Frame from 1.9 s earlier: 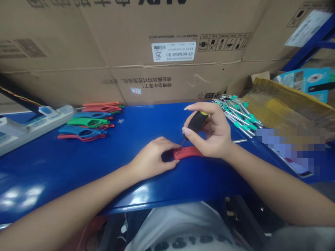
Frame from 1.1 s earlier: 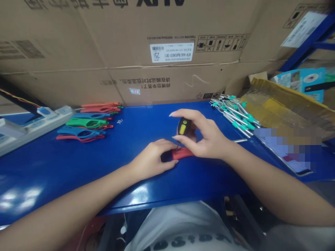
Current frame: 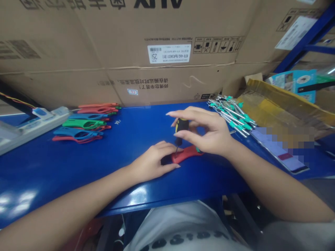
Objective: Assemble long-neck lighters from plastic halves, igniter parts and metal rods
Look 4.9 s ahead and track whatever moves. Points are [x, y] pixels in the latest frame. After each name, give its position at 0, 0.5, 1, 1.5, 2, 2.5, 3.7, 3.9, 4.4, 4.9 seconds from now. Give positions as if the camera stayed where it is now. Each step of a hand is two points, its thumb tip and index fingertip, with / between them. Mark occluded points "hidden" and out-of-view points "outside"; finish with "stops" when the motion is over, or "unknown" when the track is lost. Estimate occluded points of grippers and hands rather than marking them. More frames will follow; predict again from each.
black and yellow screwdriver: [181, 130] [182, 135] [177, 134] [190, 136] [181, 137] [180, 133] [185, 137] [179, 135] [185, 135] [178, 135]
right hand: [178, 135]/[169, 116] [182, 138]/[170, 124] [181, 133]/[164, 122] [180, 144]/[177, 131] [186, 134]/[167, 122] [178, 134]/[172, 121] [176, 145]/[169, 130] [176, 137]/[165, 123] [176, 145]/[169, 129] [182, 133]/[162, 124]

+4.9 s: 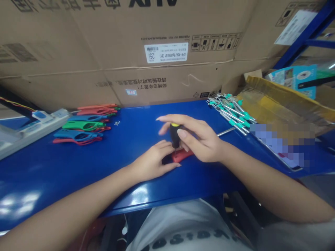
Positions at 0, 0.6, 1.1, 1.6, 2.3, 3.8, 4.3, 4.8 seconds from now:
red long-neck lighter: [184, 155] [184, 154] [182, 156] [183, 156] [184, 154] [161, 104] [159, 105] [159, 105]
left hand: [180, 166]/[181, 155] [180, 165]/[181, 155] [179, 164]/[179, 158] [179, 164]/[178, 158] [176, 162]/[180, 156] [150, 109]/[152, 107] [133, 116]/[128, 127] [99, 126]/[91, 129]
right hand: [180, 134]/[159, 125] [174, 144]/[168, 132] [172, 148]/[163, 137] [174, 147]/[165, 138] [174, 137]/[174, 129] [210, 116]/[206, 111] [202, 117]/[201, 110] [200, 117]/[199, 113]

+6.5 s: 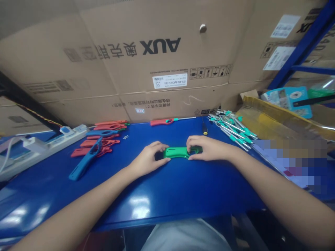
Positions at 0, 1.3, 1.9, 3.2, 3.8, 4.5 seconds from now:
green plastic lighter half: [177, 151] [178, 149] [172, 148] [168, 148] stops
green plastic lighter half: [178, 155] [184, 161] [178, 158] [174, 157] [174, 158] [170, 159]
metal igniter rod with white wires: hidden hidden [225, 120] [221, 119] [222, 121] [179, 143]
left hand: [170, 159]/[171, 149] [172, 165]/[176, 156] [163, 158]/[168, 154] [159, 156]/[165, 153] [159, 156]/[166, 154] [159, 156]/[161, 146]
right hand: [189, 159]/[190, 155] [220, 129]/[223, 126] [225, 120]/[227, 120] [222, 125]/[222, 123] [223, 118]/[218, 106] [190, 146]/[179, 143]

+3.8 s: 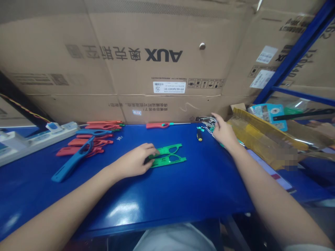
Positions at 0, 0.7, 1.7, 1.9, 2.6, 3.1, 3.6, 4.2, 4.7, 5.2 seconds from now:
metal igniter rod with white wires: [215, 128] [175, 147] [171, 158] [171, 158] [172, 160] [172, 162] [171, 163] [172, 163] [171, 160] [170, 160]
left hand: [154, 159]/[161, 157] [154, 159]/[157, 149] [168, 160]/[169, 163] [167, 160]/[168, 161] [166, 165]/[168, 161] [168, 165]/[169, 164] [169, 168]/[171, 165] [165, 169]/[168, 164] [166, 164]/[169, 163] [166, 164]/[167, 163]
right hand: [215, 126]/[212, 115] [185, 150]/[175, 146] [177, 161]/[172, 159] [178, 161]/[171, 159] [176, 163]/[172, 161] [178, 161]/[173, 161] [177, 164]/[173, 161] [177, 165]/[173, 163] [178, 162]/[172, 158] [177, 161]/[172, 157]

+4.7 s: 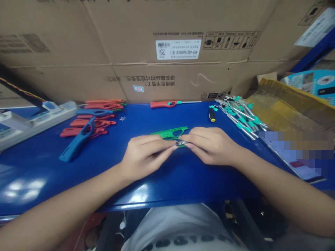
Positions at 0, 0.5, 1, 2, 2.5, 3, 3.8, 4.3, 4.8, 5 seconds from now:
left hand: [174, 148]/[178, 146] [175, 148]/[176, 146] [174, 151]/[172, 152] [168, 141]/[171, 140] [168, 138]/[171, 137] [168, 141]/[170, 141] [168, 141]/[170, 141] [174, 144]/[178, 135] [176, 148]/[179, 144] [176, 149]/[179, 146]
right hand: [189, 146]/[181, 140] [187, 145]/[181, 140] [179, 152]/[187, 153] [186, 142]/[192, 141] [187, 141]/[194, 140] [186, 144]/[193, 142] [189, 140]/[191, 143] [184, 138]/[186, 143] [183, 146]/[186, 149] [182, 146]/[184, 150]

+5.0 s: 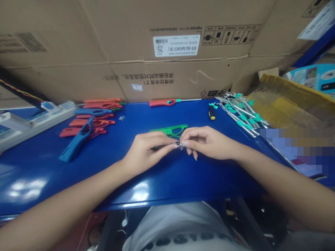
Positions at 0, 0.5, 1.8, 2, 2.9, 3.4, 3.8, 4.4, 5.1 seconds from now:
left hand: [175, 148]/[178, 145] [175, 148]/[179, 144] [178, 152]/[182, 149] [181, 153]/[180, 141] [170, 138]/[170, 139] [168, 138]/[171, 138] [167, 138]/[169, 139] [169, 142]/[172, 141] [171, 143]/[173, 141]
right hand: [180, 145]/[183, 149] [183, 148]/[183, 148] [181, 150]/[186, 152] [185, 146]/[189, 148] [187, 140]/[193, 142] [185, 141]/[183, 141] [188, 138]/[181, 138] [189, 141]/[190, 143] [193, 144]/[191, 146]

